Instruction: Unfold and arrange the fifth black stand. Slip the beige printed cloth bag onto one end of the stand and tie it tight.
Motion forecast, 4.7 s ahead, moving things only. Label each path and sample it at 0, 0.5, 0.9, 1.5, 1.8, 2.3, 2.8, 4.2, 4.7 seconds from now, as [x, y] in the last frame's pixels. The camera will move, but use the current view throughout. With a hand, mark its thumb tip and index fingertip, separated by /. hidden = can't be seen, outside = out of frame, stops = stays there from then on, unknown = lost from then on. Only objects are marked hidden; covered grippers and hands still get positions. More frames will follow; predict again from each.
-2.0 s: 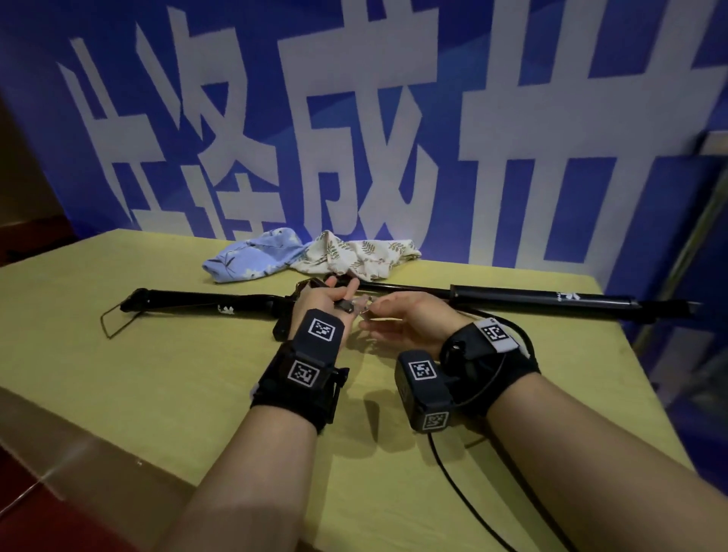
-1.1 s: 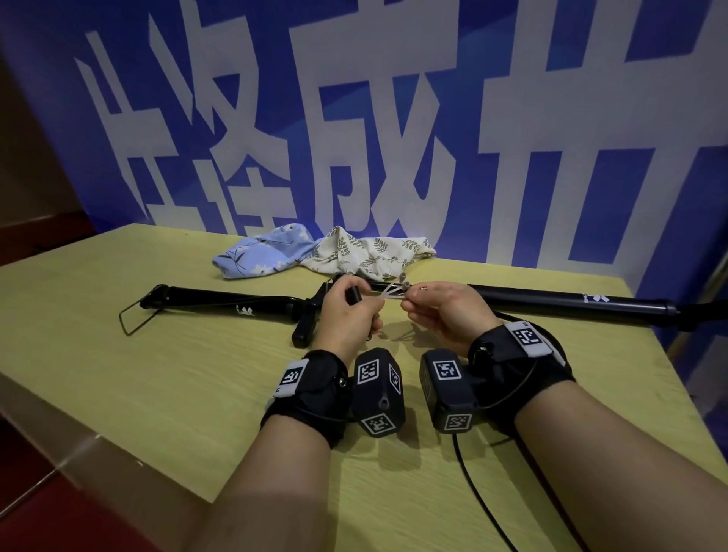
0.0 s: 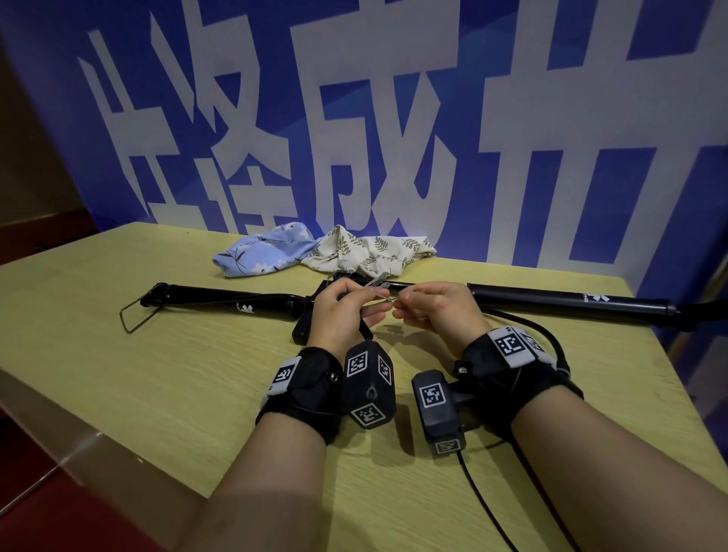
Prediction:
short black pump-like stand: [247, 302] [246, 303] [247, 302] [261, 304] [262, 303] [247, 300] stops
beige leaf-print cloth bag: [366, 253] [366, 253] [366, 253] [366, 253] [366, 253] [366, 253] [366, 253] [327, 221] [323, 192]
left hand: [377, 292]/[373, 299] [380, 296]/[373, 301] [379, 297]/[370, 302] [378, 290]/[369, 294] [364, 266]/[393, 290] [385, 271]/[382, 267] [309, 251]/[320, 257] [282, 241]/[300, 254] [282, 224]/[299, 243]
right hand: [403, 297]/[395, 298] [395, 300]/[389, 305] [399, 297]/[380, 304] [388, 298]/[373, 308] [396, 298]/[390, 282] [406, 281]/[403, 275] [391, 255]/[393, 253] [348, 149]/[340, 154] [359, 111]/[352, 78]

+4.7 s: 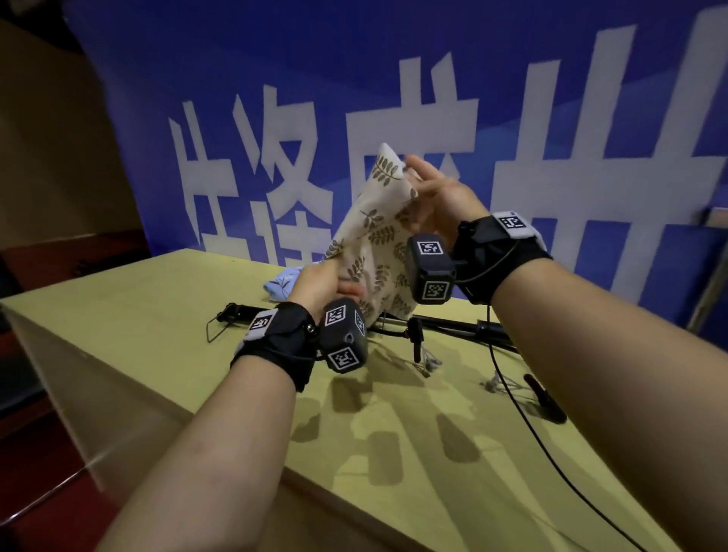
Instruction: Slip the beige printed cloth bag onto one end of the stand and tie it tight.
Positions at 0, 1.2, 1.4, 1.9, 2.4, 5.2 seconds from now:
short black pump-like stand: [253, 314] [253, 314] [253, 314] hidden hidden [290, 311]
beige leaf-print cloth bag: [373, 241] [376, 294] [374, 298] [347, 325] [356, 317] [210, 300]
left hand: [340, 262]/[351, 277] [356, 282]/[362, 300] [355, 296]/[358, 299] [340, 246]/[337, 258] [342, 244]/[346, 265] [178, 246]/[185, 261]
right hand: [408, 194]/[402, 169] [393, 271]/[385, 275] [400, 266]/[385, 271] [325, 280]/[337, 285] [365, 263]/[354, 275] [311, 330]/[327, 327]

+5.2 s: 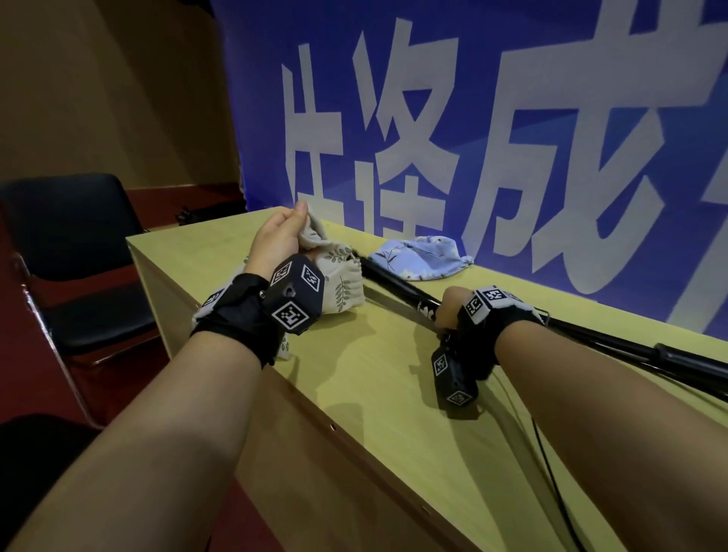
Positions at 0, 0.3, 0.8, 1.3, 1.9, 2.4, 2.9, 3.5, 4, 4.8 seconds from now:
short black pump-like stand: [412, 295] [513, 208] outside outside outside outside outside [708, 280] [680, 287] [711, 262]
beige leaf-print cloth bag: [331, 271] [371, 305] [481, 330] [481, 338] [471, 348] [458, 336] [459, 328] [460, 339] [465, 349] [464, 323]
left hand: [307, 205]/[313, 223] [358, 217]/[368, 239] [498, 247]/[494, 256] [462, 280]/[470, 270] [452, 315]/[461, 271] [437, 301]/[457, 256] [439, 293]/[453, 250] [445, 293]/[462, 248] [455, 304]/[484, 262] [465, 268]/[486, 217]
right hand: [428, 319]/[443, 317] [487, 255]/[484, 264] [643, 258]/[638, 261] [638, 274]/[639, 282] [661, 276]/[662, 280] [625, 283]/[625, 286] [607, 277]/[608, 272] [600, 264]/[588, 267] [581, 276]/[568, 276] [635, 237]/[602, 252]

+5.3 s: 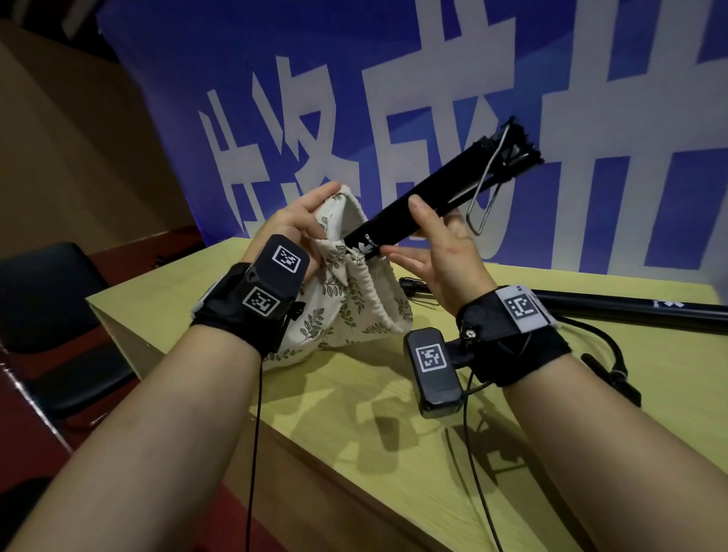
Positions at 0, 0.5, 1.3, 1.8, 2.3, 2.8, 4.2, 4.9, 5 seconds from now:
short black pump-like stand: [415, 211] [379, 192] [311, 207] [296, 211] [262, 215] [274, 214] [303, 218] [332, 211] [336, 212]
beige leaf-print cloth bag: [341, 290] [339, 275] [316, 310] [322, 319] [326, 313] [318, 323] [335, 305] [351, 306] [353, 306]
left hand: [320, 242]/[340, 192] [307, 232]/[330, 179] [257, 125]/[317, 183] [303, 158]/[317, 189] [257, 151]/[272, 182] [255, 145]/[249, 129] [314, 190]/[290, 128] [344, 201]/[331, 131] [347, 214]/[339, 136]
right hand: [407, 202]/[410, 200] [387, 194]/[386, 184] [290, 229]/[296, 192] [293, 245]/[301, 227] [378, 253]/[374, 245] [319, 239]/[311, 236] [375, 167]/[361, 178] [379, 60]/[362, 46] [388, 65]/[372, 51]

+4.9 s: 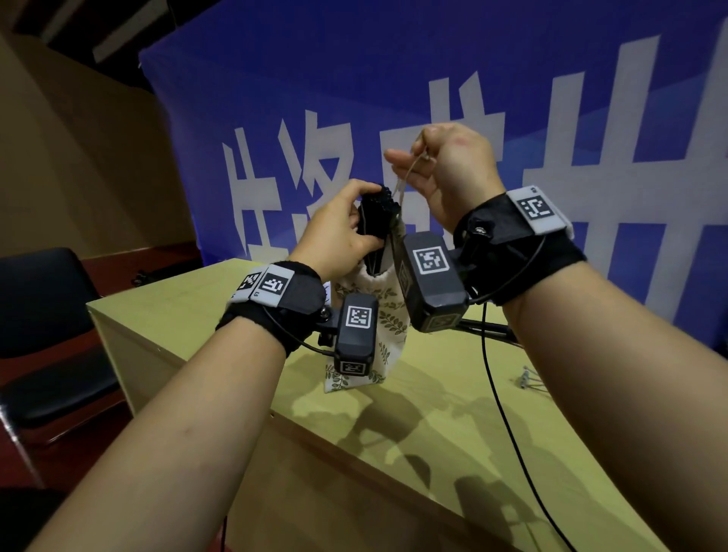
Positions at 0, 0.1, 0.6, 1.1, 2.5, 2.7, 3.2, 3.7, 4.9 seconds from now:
short black pump-like stand: [374, 241] [377, 243] [377, 231] [373, 227] [387, 220] [392, 222] [398, 225] [404, 212] [421, 179]
beige leaf-print cloth bag: [384, 313] [386, 313] [369, 310] [366, 305] [390, 306] [396, 304] [396, 302] [394, 291] [431, 309]
left hand: [385, 235]/[380, 185] [386, 245]/[386, 189] [347, 240]/[374, 183] [346, 232]/[370, 190] [387, 193]/[391, 200] [390, 201]/[394, 202] [362, 211]/[398, 205] [403, 204]/[402, 200] [424, 154]/[426, 156]
right hand: [425, 146]/[419, 139] [430, 149]/[424, 142] [374, 179]/[374, 190] [386, 199]/[364, 203] [389, 174]/[393, 191] [400, 165]/[397, 181] [407, 149]/[394, 147] [420, 146]/[404, 134] [471, 124]/[464, 95]

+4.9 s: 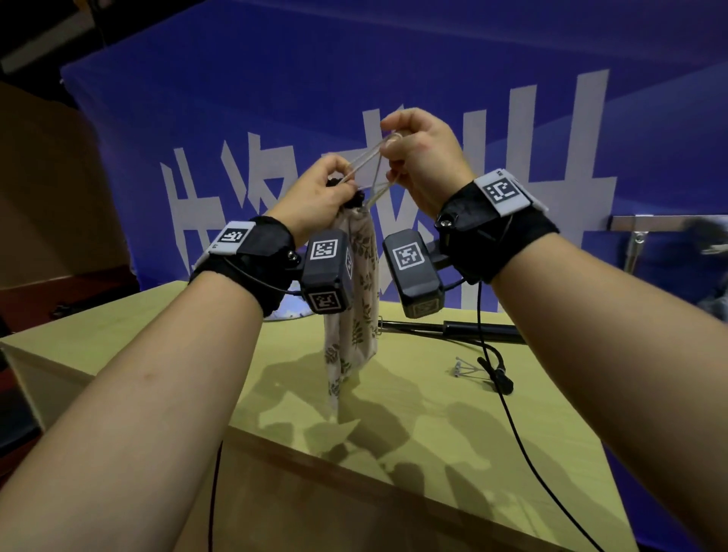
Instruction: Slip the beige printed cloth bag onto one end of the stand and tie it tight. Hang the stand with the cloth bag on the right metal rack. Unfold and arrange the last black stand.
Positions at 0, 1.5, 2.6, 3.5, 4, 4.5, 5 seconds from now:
short black pump-like stand: [353, 199] outside hidden hidden hidden hidden hidden
beige leaf-print cloth bag: [357, 302] outside outside outside hidden hidden hidden
long black pump-like stand: [495, 332] [495, 332] [495, 332] [495, 332] [495, 332] [473, 330] [464, 320]
left hand: [354, 178]/[355, 179] outside outside [613, 251]/[615, 249] [352, 277]/[356, 281] [363, 306]/[344, 306] [363, 294]/[339, 297]
right hand: [389, 155]/[381, 133] outside outside [677, 279]/[683, 279] [456, 305]/[457, 305] [475, 321]/[476, 316] [466, 330]/[464, 323]

